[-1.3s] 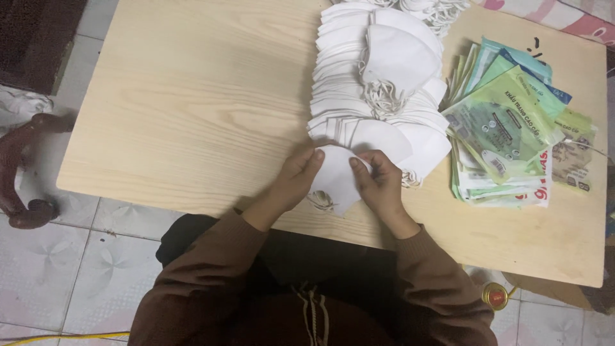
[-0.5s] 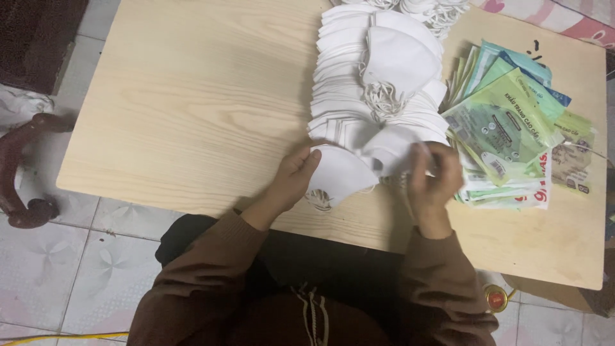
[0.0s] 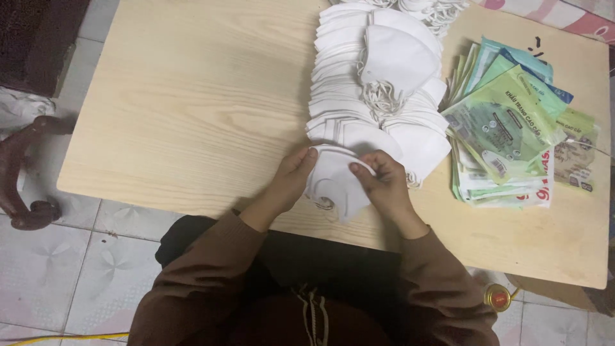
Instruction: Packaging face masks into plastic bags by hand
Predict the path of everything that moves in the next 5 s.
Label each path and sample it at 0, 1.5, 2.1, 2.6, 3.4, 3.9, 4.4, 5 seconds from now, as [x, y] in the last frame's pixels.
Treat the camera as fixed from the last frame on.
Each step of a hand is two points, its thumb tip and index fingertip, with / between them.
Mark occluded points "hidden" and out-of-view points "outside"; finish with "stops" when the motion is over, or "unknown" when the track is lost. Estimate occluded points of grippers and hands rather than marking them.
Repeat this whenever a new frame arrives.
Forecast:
stack of white face masks: [336, 180] [334, 164] [332, 162] [330, 165] [331, 173] [336, 183] stops
left hand: [313, 147]/[328, 152] [304, 141]/[315, 138] [302, 142]/[313, 137] [304, 142]/[314, 138] [314, 147]/[327, 143] [316, 150]/[332, 150] [318, 150]/[335, 154] [325, 156]/[337, 162]
right hand: [355, 166]/[359, 165] [365, 168]/[382, 152] [330, 197]/[330, 171] [332, 204]/[332, 168] [388, 171]/[387, 166] [363, 173]/[362, 181] [351, 173]/[348, 162] [353, 163]/[352, 154]

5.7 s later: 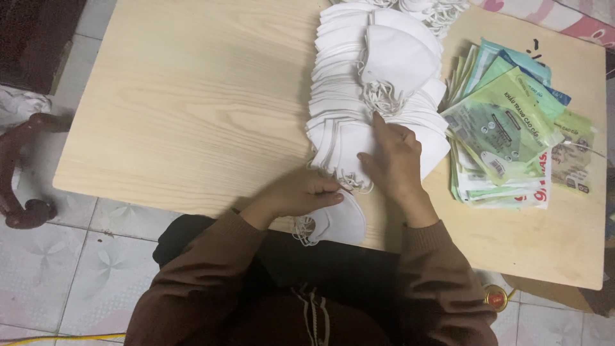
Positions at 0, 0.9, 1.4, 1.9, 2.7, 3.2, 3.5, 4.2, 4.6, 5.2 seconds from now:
stack of white face masks: [335, 217] [330, 210] [340, 197] [346, 200] [346, 201] [345, 202] [345, 203] [348, 197] [330, 159] [349, 173]
white folded face mask: [358, 146] [393, 198] [347, 197] hidden hidden hidden hidden hidden hidden hidden
white folded face mask: hidden hidden [362, 141] [360, 147] [360, 148] [359, 148] [359, 150] [356, 148] [353, 178] hidden
left hand: [341, 189]/[343, 196] [334, 171]/[336, 184] [330, 161]/[347, 162] [335, 172]/[343, 174] [335, 174]/[344, 180] [335, 176]/[345, 181] [336, 178]/[345, 183] [331, 169]/[341, 170] [308, 177]/[315, 159] [348, 209]/[342, 176]
right hand: [365, 157]/[376, 116] [417, 183]/[423, 164] [357, 179]/[356, 165] [391, 155]/[394, 146] [389, 163]/[394, 151] [390, 161]/[398, 150] [390, 164]/[398, 146] [388, 156]/[393, 152] [381, 184]/[400, 162] [363, 177]/[354, 170]

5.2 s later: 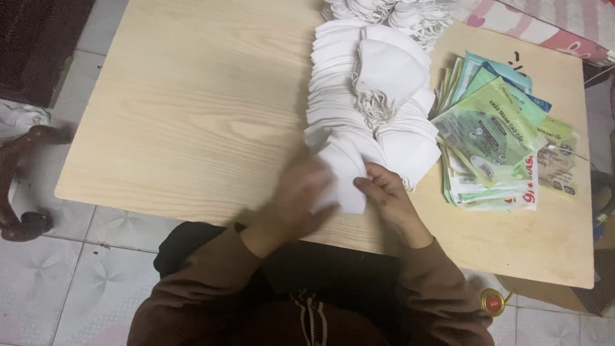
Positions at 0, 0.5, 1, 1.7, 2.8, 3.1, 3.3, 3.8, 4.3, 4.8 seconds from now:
stack of white face masks: [344, 176] [323, 232] [316, 224] [331, 182] [346, 186] [350, 180] [346, 175] [315, 161] [301, 150] [316, 161]
white folded face mask: hidden hidden hidden hidden hidden hidden hidden hidden [345, 171] [353, 194]
left hand: [344, 209]/[337, 177] [335, 192]/[327, 148] [332, 181]/[333, 153] [320, 168]/[329, 178] [320, 172]/[334, 165] [318, 171]/[331, 166] [307, 156]/[320, 141] [296, 150]/[293, 139] [275, 131]/[283, 121] [293, 149]/[302, 145]
right hand: [358, 180]/[349, 174] [339, 192]/[332, 195] [327, 220]/[338, 170] [334, 208]/[352, 182] [361, 176]/[366, 174] [373, 168]/[375, 163] [366, 169]/[370, 161] [345, 157]/[348, 134] [359, 156]/[361, 152] [366, 183]/[371, 163]

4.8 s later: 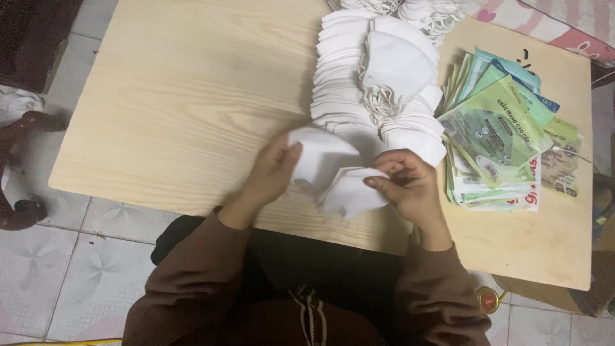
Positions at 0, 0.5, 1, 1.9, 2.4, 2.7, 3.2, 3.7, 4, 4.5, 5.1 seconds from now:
stack of white face masks: [319, 157] [331, 184] [331, 182] [295, 144] [306, 152] [329, 180] [332, 182] [301, 151] [300, 151] [311, 159] [328, 185]
white folded face mask: [356, 191] [335, 188] [342, 191] hidden hidden hidden hidden hidden hidden hidden hidden
white folded face mask: hidden hidden hidden [350, 155] [368, 181] [332, 180] hidden hidden hidden hidden hidden
white folded face mask: hidden hidden hidden hidden hidden hidden hidden [351, 154] [351, 161] [375, 188] [331, 189]
left hand: [296, 145]/[305, 140] [318, 154]/[331, 165] [315, 153]/[329, 157] [266, 115]/[277, 112] [284, 132]/[293, 127] [309, 157]/[322, 151] [315, 157]/[327, 155] [276, 126]/[286, 122] [272, 124]/[278, 118] [289, 139]/[297, 134] [315, 162]/[322, 162]
right hand: [369, 181]/[375, 161] [348, 170]/[354, 163] [355, 171]/[360, 166] [360, 155]/[368, 138] [383, 168]/[386, 158] [340, 179]/[343, 177] [340, 175]/[342, 177] [360, 154]/[371, 138] [362, 154]/[370, 148] [384, 165]/[389, 158] [342, 168]/[344, 167]

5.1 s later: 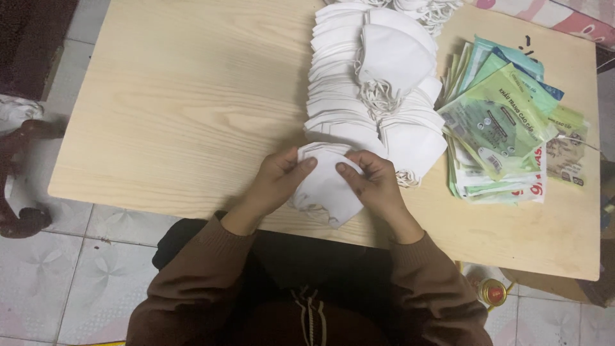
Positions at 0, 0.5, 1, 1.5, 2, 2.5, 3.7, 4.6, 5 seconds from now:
stack of white face masks: [326, 183] [312, 161] [317, 159] [321, 179] [314, 166] [288, 143] [322, 176] [300, 168] [295, 190]
white folded face mask: hidden [353, 142] [388, 141] [332, 183] hidden hidden hidden hidden hidden
left hand: [312, 159]/[319, 159] [288, 136]/[296, 131] [289, 142]/[296, 142] [305, 150]/[313, 150] [298, 150]/[303, 142] [261, 120]/[262, 109] [309, 154]/[314, 140] [278, 138]/[277, 117] [290, 156]/[296, 146]
right hand: [340, 164]/[341, 163] [357, 149]/[366, 134] [403, 139]/[411, 136] [333, 164]/[337, 162] [347, 150]/[347, 143] [355, 149]/[364, 133] [339, 163]/[339, 158] [334, 178]/[340, 146] [318, 195]/[306, 177]

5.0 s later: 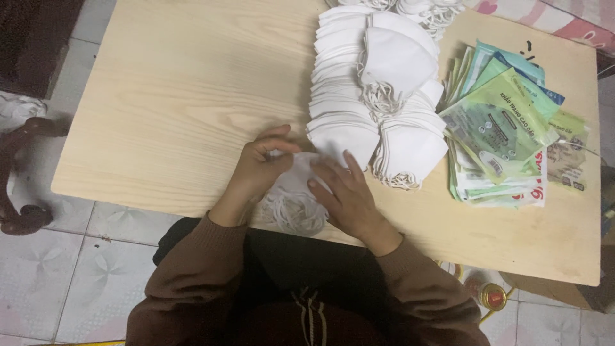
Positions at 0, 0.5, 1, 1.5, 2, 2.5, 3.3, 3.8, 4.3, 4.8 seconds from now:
stack of white face masks: [296, 189] [308, 183] [314, 184] [315, 166] [328, 175] [312, 163] [313, 183] [317, 185] [318, 194] [320, 192]
left hand: [291, 156]/[297, 146] [290, 141]/[304, 139] [252, 123]/[274, 119] [301, 151]/[306, 141] [314, 172]/[318, 149] [299, 153]/[290, 122] [292, 144]/[312, 147] [304, 146]/[328, 148] [301, 150]/[324, 152] [302, 147]/[329, 150]
right hand: [319, 195]/[307, 177] [303, 192]/[308, 164] [326, 193]/[318, 178] [348, 166]/[337, 144] [335, 189]/[336, 171] [320, 176]/[329, 163] [338, 190]/[333, 175] [341, 188]/[344, 159] [338, 197]/[334, 181] [344, 189]/[344, 163]

